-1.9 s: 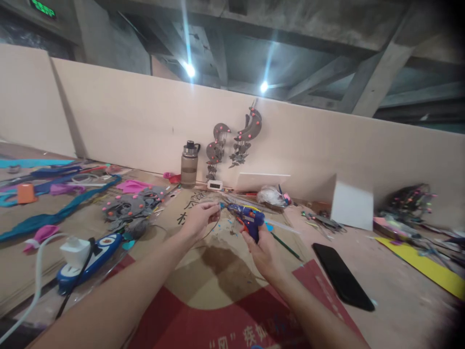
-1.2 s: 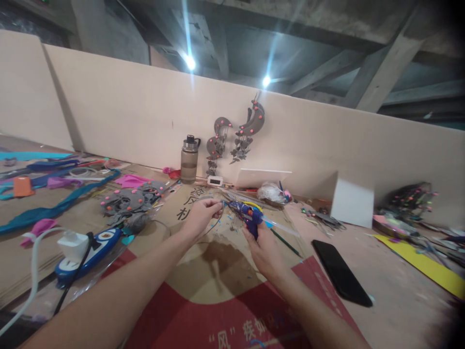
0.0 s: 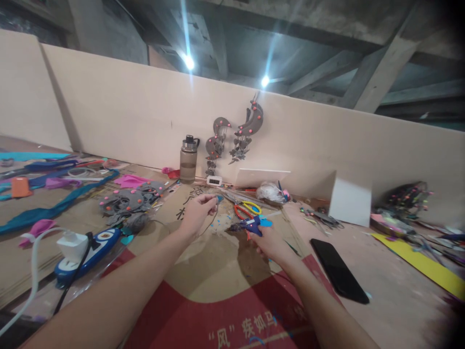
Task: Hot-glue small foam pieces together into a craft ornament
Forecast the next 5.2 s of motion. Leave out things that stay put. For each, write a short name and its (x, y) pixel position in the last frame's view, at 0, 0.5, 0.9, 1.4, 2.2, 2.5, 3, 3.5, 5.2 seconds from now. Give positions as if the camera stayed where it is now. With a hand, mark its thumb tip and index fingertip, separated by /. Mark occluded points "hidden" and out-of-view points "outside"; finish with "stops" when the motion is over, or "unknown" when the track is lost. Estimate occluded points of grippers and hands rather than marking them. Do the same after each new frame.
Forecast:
blue hot glue gun: (248, 226) (242, 228) (234, 230) stops
small foam piece on grey cord: (219, 199) (229, 213) (230, 207) (232, 211) (236, 214) (234, 218) (234, 220) (231, 218) (197, 188)
left hand: (218, 199)/(218, 203) (228, 211)/(231, 211) (228, 207)/(227, 209) (230, 209)/(229, 211) (235, 216)/(236, 218) (232, 219)/(234, 220) (230, 223)/(237, 222) (226, 218)/(228, 218) (198, 188)/(196, 189)
right hand: (249, 233)/(253, 236) (229, 222)/(240, 214) (234, 212)/(234, 214) (236, 211)/(238, 215) (238, 215)/(237, 218) (237, 218)/(237, 221) (237, 223)/(235, 225) (234, 219)/(232, 217) (246, 230)/(242, 228)

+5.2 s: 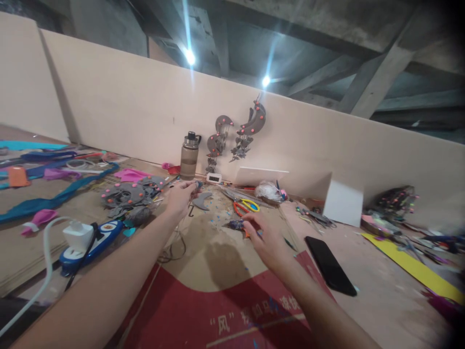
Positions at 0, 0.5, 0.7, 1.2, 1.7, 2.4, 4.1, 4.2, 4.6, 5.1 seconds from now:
blue hot glue gun: (240, 227) (246, 221) (258, 204) (241, 203) (242, 205) (242, 205) (234, 229) stops
small foam piece on grey cord: (199, 184) (209, 188) (213, 190) (215, 193) (218, 195) (220, 196) (224, 201) (224, 200) (225, 200) (227, 201)
left hand: (200, 184)/(198, 185) (211, 188)/(210, 191) (214, 190)/(211, 194) (216, 193)/(212, 196) (218, 196)/(213, 201) (220, 196)/(217, 201) (221, 200)/(224, 199) (221, 199)/(223, 198) (223, 199)/(223, 200) (225, 200)/(225, 201)
right hand: (247, 225)/(242, 223) (251, 231)/(252, 233) (255, 220)/(253, 211) (237, 215)/(237, 209) (238, 216)/(237, 207) (238, 218)/(237, 207) (226, 200)/(231, 200) unknown

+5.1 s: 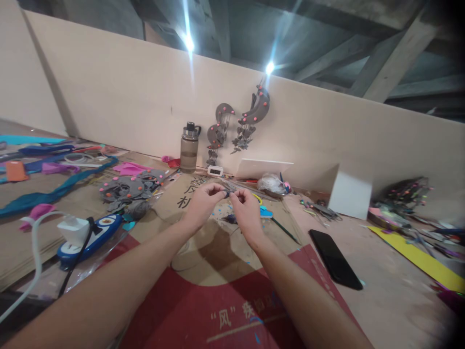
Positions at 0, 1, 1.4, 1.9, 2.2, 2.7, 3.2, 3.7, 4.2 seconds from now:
small foam piece on grey cord: (228, 194) (233, 203) (235, 206) (235, 211) (238, 214) (235, 208) (239, 213) (237, 211) (197, 175)
left hand: (226, 192)/(226, 194) (214, 185)/(205, 194) (226, 194)/(222, 198) (234, 204)/(237, 210) (238, 213)/(239, 212) (232, 210)/(233, 212) (239, 212)/(238, 215) (238, 215)/(237, 217) (196, 175)/(197, 175)

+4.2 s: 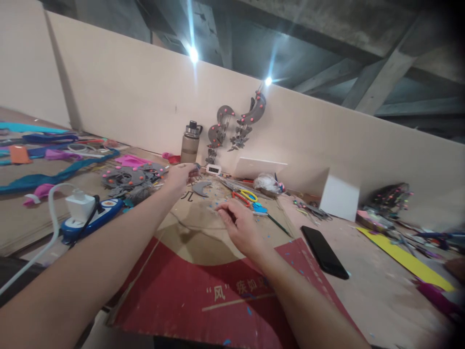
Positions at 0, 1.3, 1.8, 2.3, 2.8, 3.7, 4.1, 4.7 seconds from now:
blue hot glue gun: hidden hidden (246, 188) (242, 190) (240, 190) (240, 190) (243, 192) (239, 212)
small foam piece on grey cord: (198, 167) (209, 174) (215, 178) (218, 181) (221, 182) (220, 182) (214, 179) (221, 181)
left hand: (197, 167)/(198, 167) (210, 175)/(208, 179) (215, 179)/(211, 183) (218, 180)/(216, 185) (221, 183)/(217, 187) (221, 183)/(217, 187) (217, 178)/(211, 182) (221, 184)/(220, 185)

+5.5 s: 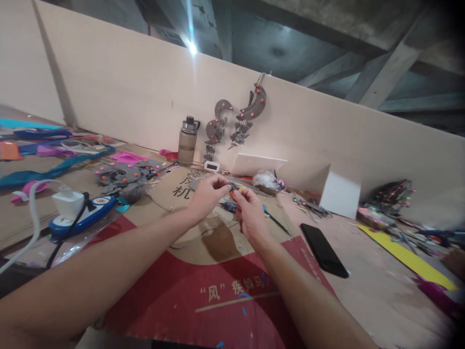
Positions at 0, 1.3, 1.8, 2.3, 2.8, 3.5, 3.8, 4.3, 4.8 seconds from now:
blue hot glue gun: (232, 207) (232, 207) (232, 207) (232, 207) (232, 207) (232, 207) (235, 209) (237, 210) (245, 185)
small foam piece on grey cord: (232, 187) (236, 193) (232, 193) (234, 196) (233, 202) (206, 176) (191, 164) (209, 166) (207, 169)
left hand: (231, 187)/(230, 189) (235, 193)/(236, 193) (228, 194)/(228, 197) (233, 197)/(232, 201) (229, 203)/(234, 202) (204, 176)/(204, 179) (192, 165)/(190, 166) (207, 167)/(207, 169) (208, 170)/(205, 174)
right hand: (236, 191)/(236, 197) (238, 193)/(239, 194) (235, 194)/(234, 195) (237, 196)/(236, 199) (236, 202)/(234, 202) (230, 199)/(226, 201) (214, 216)/(208, 223) (241, 221)/(246, 219) (241, 198)/(242, 189)

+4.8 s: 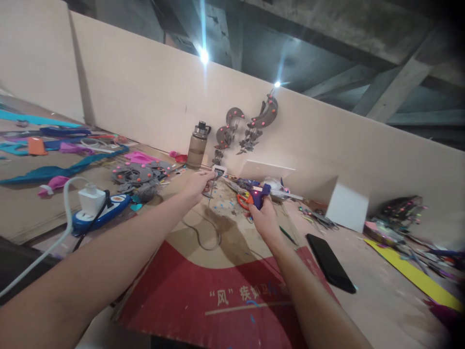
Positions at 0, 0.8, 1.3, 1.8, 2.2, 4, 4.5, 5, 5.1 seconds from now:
blue hot glue gun: (256, 192) (251, 192) (250, 191) (254, 194) (249, 211) (247, 217) stops
small foam piece on grey cord: (219, 174) (226, 181) (226, 181) (221, 178) (224, 178) (249, 199) (245, 201) (245, 204) (243, 206)
left hand: (219, 175)/(216, 178) (228, 182)/(225, 187) (229, 183)/(224, 186) (223, 178)/(218, 182) (222, 180)/(222, 183) (248, 201)/(247, 199) (244, 202)/(242, 205) (242, 204)/(244, 205) (241, 208)/(244, 209)
right hand: (250, 204)/(251, 195) (246, 204)/(247, 194) (245, 203)/(246, 195) (247, 207)/(247, 204) (249, 219)/(254, 227) (253, 200)/(253, 203) (246, 202)/(246, 205) unknown

